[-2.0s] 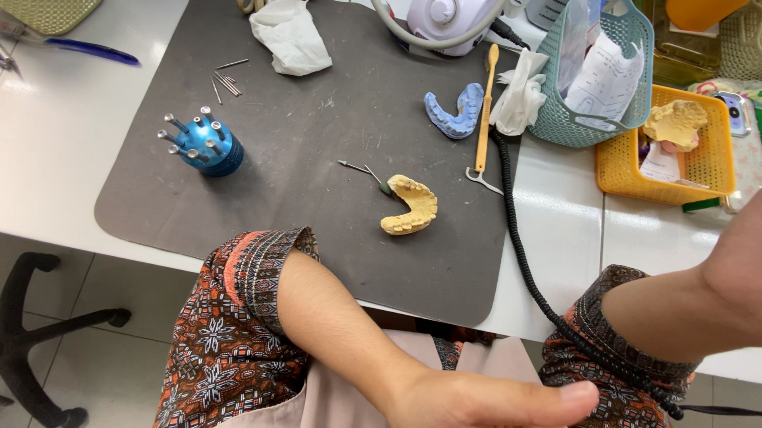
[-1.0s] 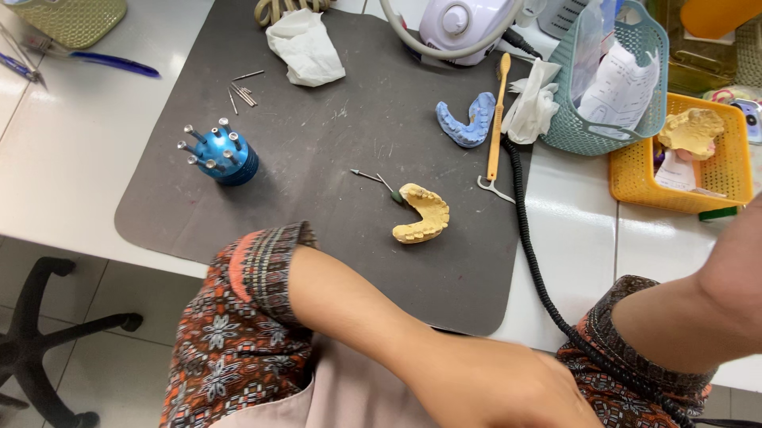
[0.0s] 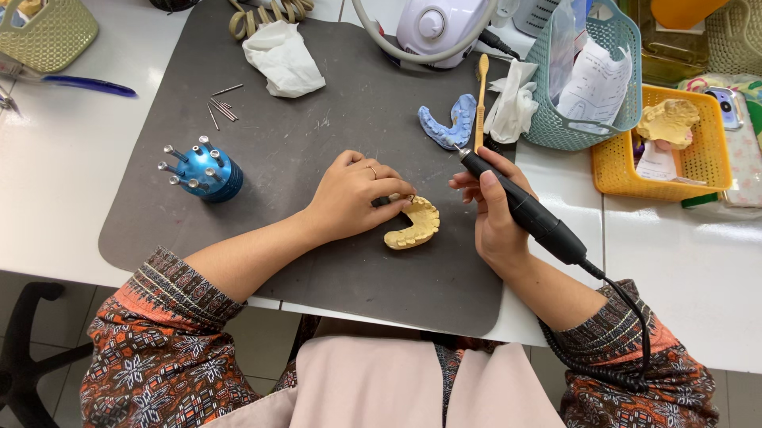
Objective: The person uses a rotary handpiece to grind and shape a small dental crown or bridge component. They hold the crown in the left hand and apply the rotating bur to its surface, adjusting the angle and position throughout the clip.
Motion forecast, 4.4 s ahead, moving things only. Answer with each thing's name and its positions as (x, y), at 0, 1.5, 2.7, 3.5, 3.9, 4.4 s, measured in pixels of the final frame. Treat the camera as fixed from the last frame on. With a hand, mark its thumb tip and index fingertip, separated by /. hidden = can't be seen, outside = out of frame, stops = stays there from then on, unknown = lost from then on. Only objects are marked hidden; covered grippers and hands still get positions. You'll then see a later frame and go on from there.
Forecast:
black rotary handpiece: (530, 212) (595, 297) (565, 298) (556, 213) (529, 210) (476, 209)
small dental crown: (412, 199) (464, 272) (482, 273) (406, 168) (392, 148) (394, 150)
bur with cylindrical blue-grey tip: (452, 144) (525, 170) (481, 174) (520, 91) (492, 102) (499, 112)
left hand: (408, 203)/(408, 195) (469, 292)/(466, 263) (465, 267)/(466, 253) (403, 138)/(396, 131) (385, 152)/(382, 146) (485, 275)/(476, 227)
right hand: (489, 175)/(482, 151) (578, 293)/(589, 242) (490, 270)/(523, 245) (512, 162)/(528, 149) (488, 163)/(498, 148) (474, 181)/(461, 159)

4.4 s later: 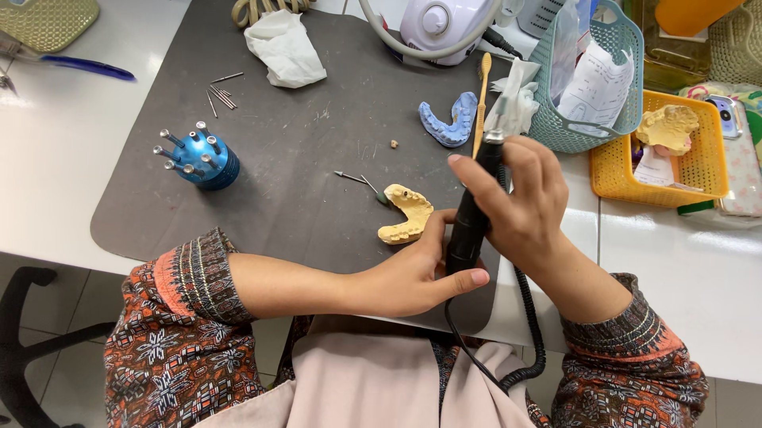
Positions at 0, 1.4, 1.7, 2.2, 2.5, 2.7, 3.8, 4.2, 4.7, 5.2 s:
black rotary handpiece: (473, 208) (482, 243) (490, 277) (484, 286) (459, 305) (457, 303) (456, 294) (459, 289) (410, 253) (408, 234)
bur with cylindrical blue-grey tip: (500, 112) (514, 162) (398, 142) (390, 141) (381, 139) stops
bur with conical blue-grey tip: (348, 176) (348, 176) (348, 176) (335, 175) (470, 147) (498, 249) (484, 253) (488, 252) (386, 177) (394, 142)
left hand: (479, 274)/(472, 226) (485, 296)/(481, 278) (485, 325)/(488, 305) (476, 338)/(484, 308) (466, 346)/(470, 315) (462, 346)/(468, 314) (461, 338)/(464, 304) (460, 335)/(464, 303) (438, 326)/(434, 299) (445, 302)/(431, 313)
right hand: (472, 181)/(460, 157) (528, 140)/(497, 155) (401, 152)/(408, 144) (346, 175)/(351, 165) (485, 159)/(479, 126) (507, 227)/(514, 194) (498, 242)/(503, 212) (497, 245)/(491, 212) (444, 289)/(403, 237) (428, 277)/(391, 242)

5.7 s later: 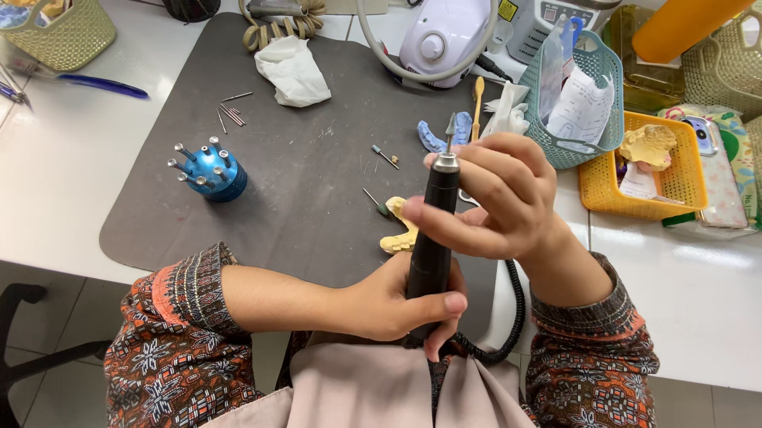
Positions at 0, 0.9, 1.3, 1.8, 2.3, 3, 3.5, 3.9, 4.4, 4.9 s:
black rotary handpiece: (432, 244) (525, 230) (556, 241) (623, 327) (598, 334) (592, 334) (591, 335) (588, 338) stops
small dental crown: (394, 158) hidden hidden (463, 233) (471, 259) (467, 263) stops
bur with conical blue-grey tip: (450, 131) (454, 155) (486, 156) (546, 255) (492, 270) (488, 272) (486, 273) (483, 279) stops
left hand: (457, 303)/(453, 312) (387, 168)/(387, 164) (417, 152)/(422, 139) (447, 248)/(465, 219) (451, 270)/(463, 248) (447, 275)/(460, 254) stops
right hand: (408, 205)/(408, 210) (482, 187)/(485, 170) (523, 207)/(528, 176) (606, 315)/(607, 264) (515, 293)/(556, 275) (488, 276)/(525, 301) (487, 278)/(526, 302) (494, 288)/(536, 290) (512, 301)/(545, 283) (534, 312)/(546, 283)

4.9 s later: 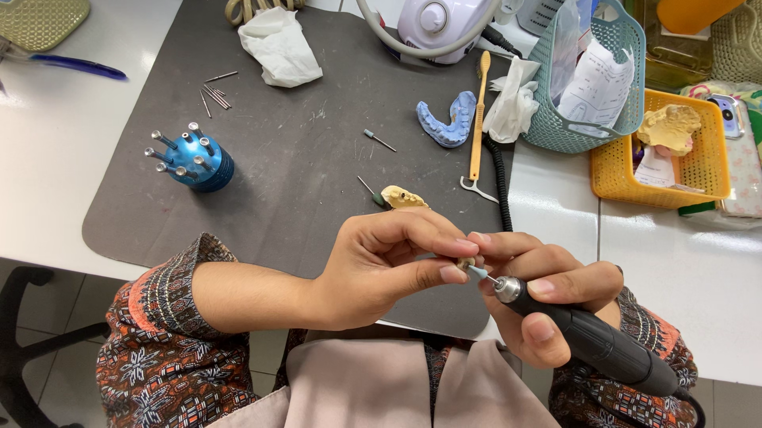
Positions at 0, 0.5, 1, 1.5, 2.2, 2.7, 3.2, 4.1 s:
right hand: (536, 308)/(550, 278) (534, 305)/(546, 275) (525, 297)/(540, 270) (533, 302)/(543, 273) (526, 299)/(543, 273) (528, 302)/(544, 273) (528, 302)/(543, 275) (514, 298)/(542, 277)

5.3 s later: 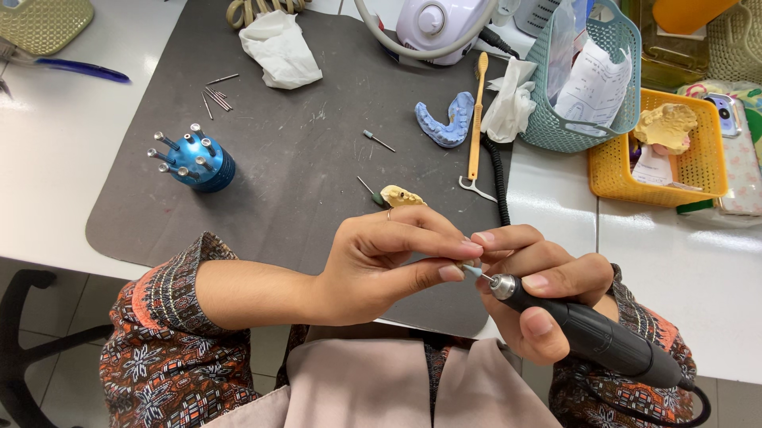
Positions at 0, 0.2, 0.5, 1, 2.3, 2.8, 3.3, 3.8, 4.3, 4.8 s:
right hand: (493, 286)/(537, 278) (494, 288)/(535, 281) (524, 296)/(540, 271) (502, 289)/(537, 277) (512, 296)/(537, 277) (537, 307)/(544, 275) stops

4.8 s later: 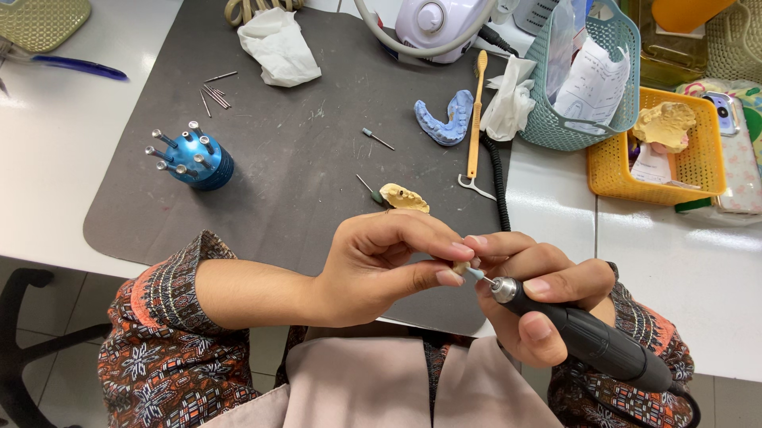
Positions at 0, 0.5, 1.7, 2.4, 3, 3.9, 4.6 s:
right hand: (539, 308)/(546, 278) (539, 309)/(545, 280) (538, 312)/(545, 282) (538, 309)/(543, 278) (531, 308)/(538, 279) (534, 306)/(538, 278) (509, 303)/(535, 288)

